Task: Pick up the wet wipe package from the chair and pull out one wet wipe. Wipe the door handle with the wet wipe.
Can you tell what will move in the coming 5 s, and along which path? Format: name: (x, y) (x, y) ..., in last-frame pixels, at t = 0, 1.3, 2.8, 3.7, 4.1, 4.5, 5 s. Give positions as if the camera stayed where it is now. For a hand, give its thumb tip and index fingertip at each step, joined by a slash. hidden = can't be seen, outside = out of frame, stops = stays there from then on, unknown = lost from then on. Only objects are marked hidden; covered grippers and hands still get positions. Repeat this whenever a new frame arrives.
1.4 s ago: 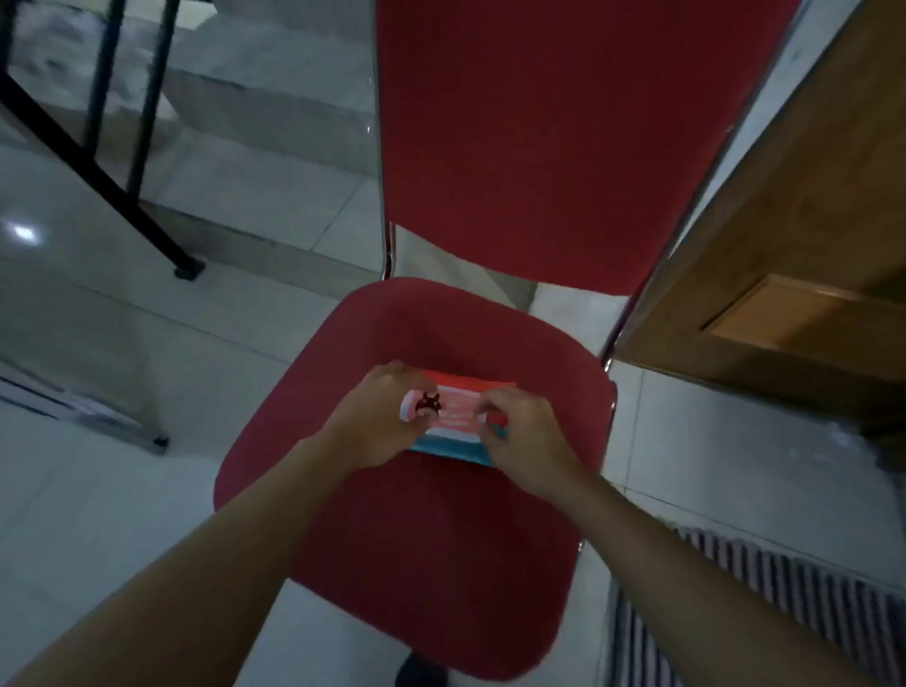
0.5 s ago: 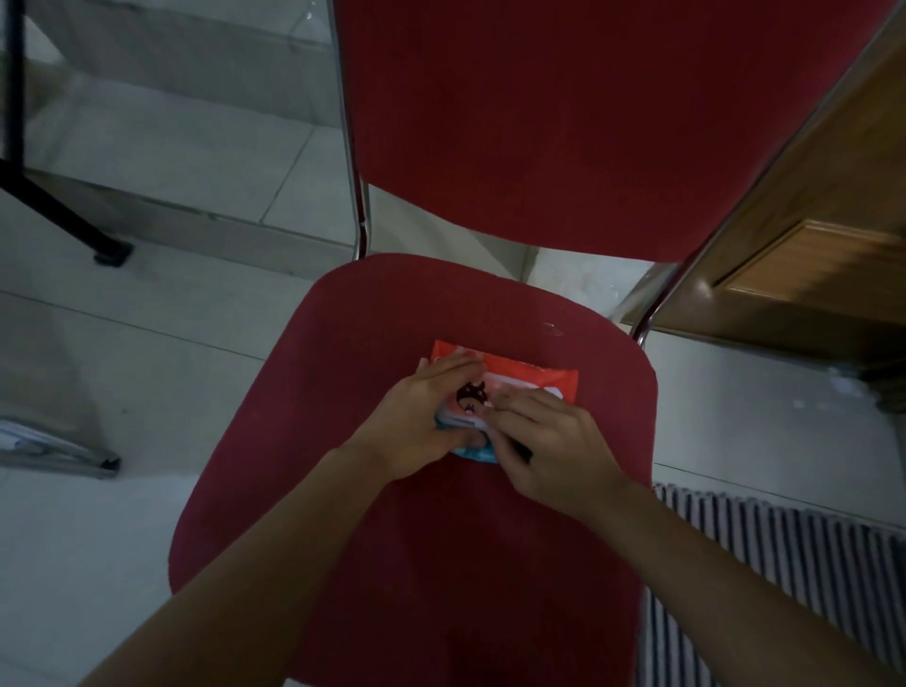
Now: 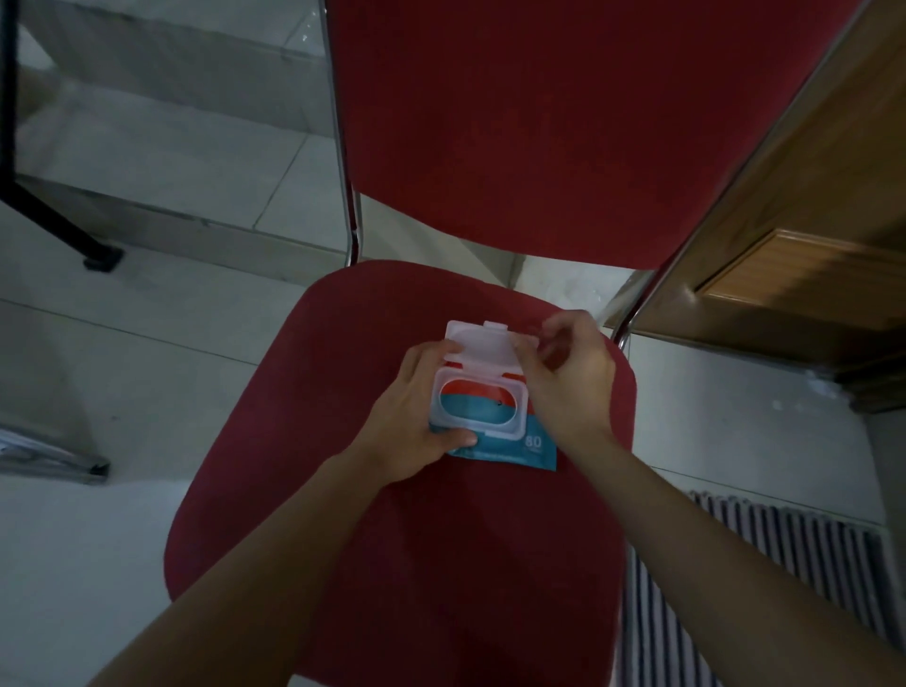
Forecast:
left hand: (477, 435)/(456, 342) (453, 380)/(461, 365) (484, 434)/(486, 404) unknown
right hand: (523, 335)/(537, 330) (484, 397)/(480, 389) (525, 398)/(543, 366) unknown

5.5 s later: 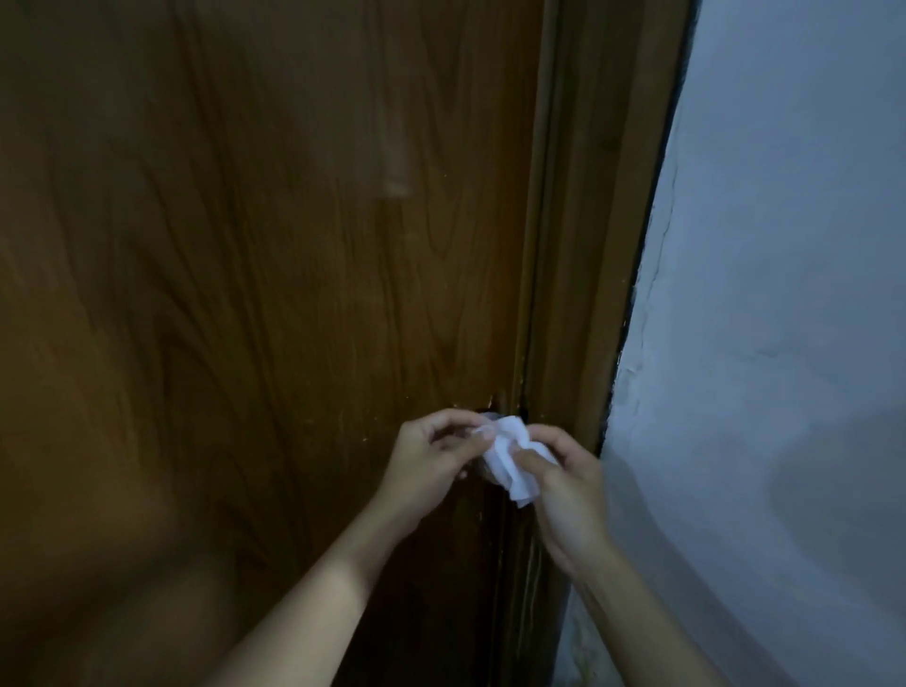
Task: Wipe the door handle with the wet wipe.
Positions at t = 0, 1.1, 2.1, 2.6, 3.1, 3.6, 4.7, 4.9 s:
white wet wipe: (512, 458) (514, 460) (512, 456) (499, 451) (505, 450) (506, 445) (490, 444) (490, 452)
left hand: (488, 434)/(495, 424) (505, 471)/(493, 428) (502, 469)/(492, 432) stops
right hand: (513, 447)/(509, 427) (537, 472)/(519, 448) (518, 492)/(516, 455) (510, 482)/(506, 446) (517, 474)/(512, 439) (512, 470)/(507, 433) (500, 494)/(494, 448) (487, 509)/(488, 457)

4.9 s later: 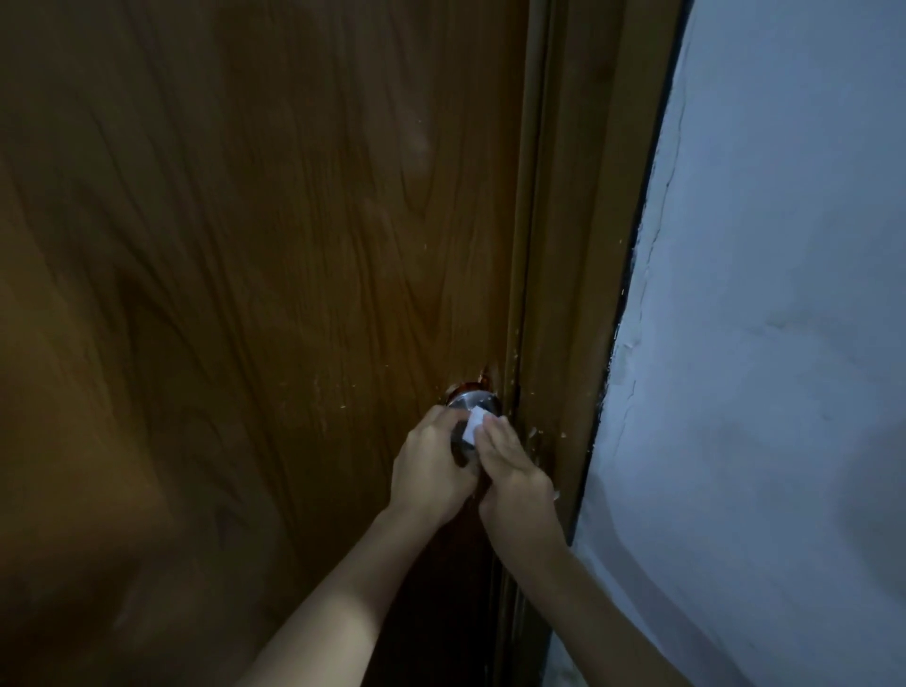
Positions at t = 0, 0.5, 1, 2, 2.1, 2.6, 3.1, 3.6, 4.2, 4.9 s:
white wet wipe: (477, 425) (475, 425) (469, 451) (505, 435) (503, 433) (482, 460) (484, 452) (494, 458) (519, 445) (497, 464)
left hand: (483, 439)/(478, 405) (481, 473)/(460, 403) (450, 466)/(449, 419) (492, 468)/(508, 418) (489, 466)/(497, 416) (493, 457)/(491, 448) (495, 445)/(484, 438) (506, 457)/(508, 448) (485, 487)/(459, 426) (485, 442)/(475, 414)
right hand: (469, 484)/(475, 431) (485, 472)/(466, 428) (478, 495)/(453, 464) (501, 461)/(483, 407) (505, 461)/(486, 410) (507, 462)/(503, 416) (511, 457)/(504, 411) (505, 457)/(502, 419) (538, 441)/(534, 428) (501, 460)/(499, 443)

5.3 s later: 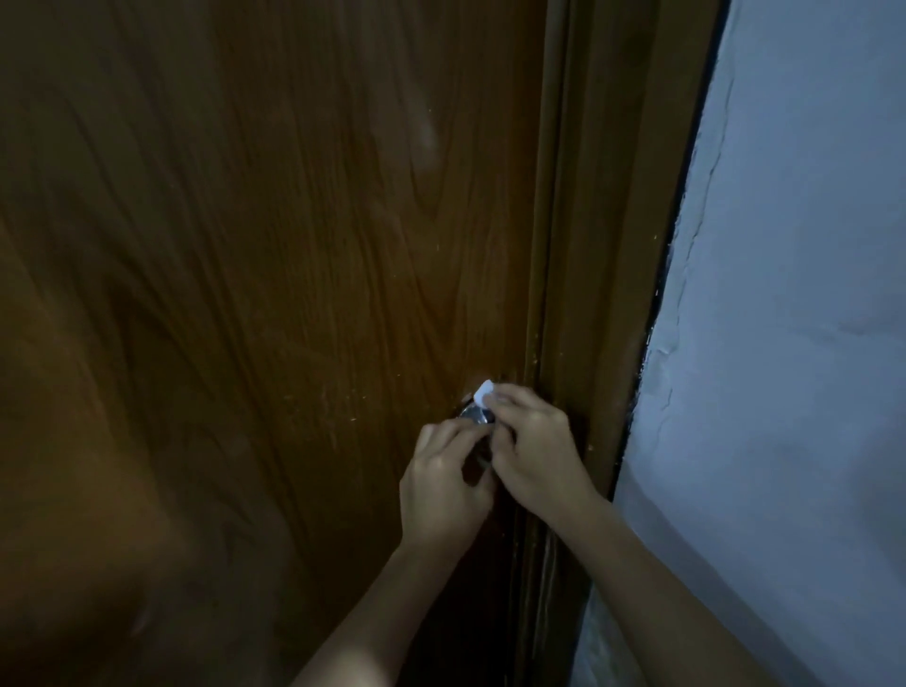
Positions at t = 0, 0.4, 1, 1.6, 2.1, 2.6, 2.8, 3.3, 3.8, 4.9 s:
white wet wipe: (484, 394) (496, 388) (522, 414) (492, 431) (467, 444) (474, 426) (467, 444) (466, 451) (484, 411) (504, 485)
left hand: (492, 460)/(492, 422) (488, 450)/(492, 424) (497, 453)/(495, 420) (442, 466)/(439, 440) (467, 451)/(474, 448) (467, 422)/(465, 417) (462, 443)/(460, 441) (461, 451)/(458, 443) (477, 395)/(477, 391) (502, 486)/(506, 487)
right hand: (500, 408)/(486, 378) (486, 422)/(491, 392) (498, 435)/(495, 419) (497, 450)/(483, 445) (496, 440)/(473, 442) (498, 442)/(491, 435) (497, 441)/(491, 437) (496, 443)/(490, 438) (500, 446)/(495, 441) (504, 486)/(511, 449)

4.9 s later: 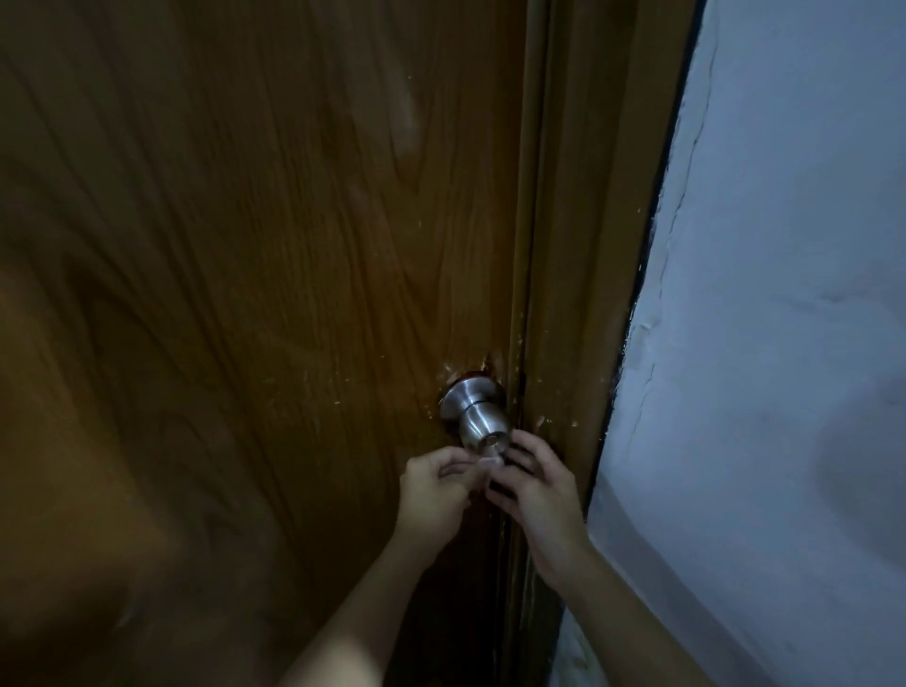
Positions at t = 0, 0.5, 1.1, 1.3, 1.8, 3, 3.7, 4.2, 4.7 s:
white wet wipe: (490, 463) (468, 407) (488, 438) (494, 448) (506, 427) (492, 391) (451, 424) (474, 451) (480, 414)
left hand: (488, 464)/(492, 464) (481, 445)/(475, 413) (477, 463)/(471, 411) (463, 454)/(471, 411) (472, 444)/(470, 409) (486, 444)/(441, 415) (469, 448)/(455, 417) (458, 439)/(466, 435) (488, 407)/(483, 386)
right hand: (490, 463)/(496, 427) (470, 409)/(464, 391) (485, 457)/(476, 435) (499, 469)/(489, 450) (504, 445)/(500, 427) (476, 446)/(495, 383) (475, 439)/(458, 427) (468, 462)/(454, 461) (486, 491)/(472, 490)

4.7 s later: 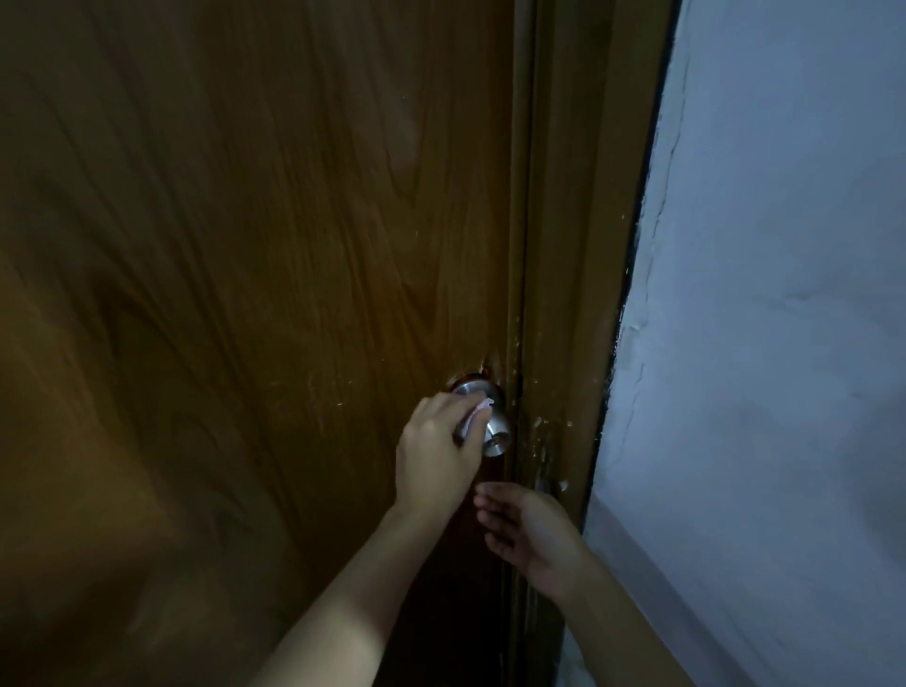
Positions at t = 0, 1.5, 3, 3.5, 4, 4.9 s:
white wet wipe: (477, 415) (487, 467) (500, 415) (468, 438) (468, 453) (453, 431)
left hand: (485, 408)/(481, 387) (479, 458)/(491, 431) (476, 444)/(447, 417) (424, 466)/(416, 435) (461, 447)/(468, 431) (454, 438)/(457, 437)
right hand: (485, 490)/(471, 489) (486, 462)/(489, 442) (486, 436)/(479, 401) (485, 432)/(476, 418) (468, 452)/(461, 443) (497, 437)/(491, 435)

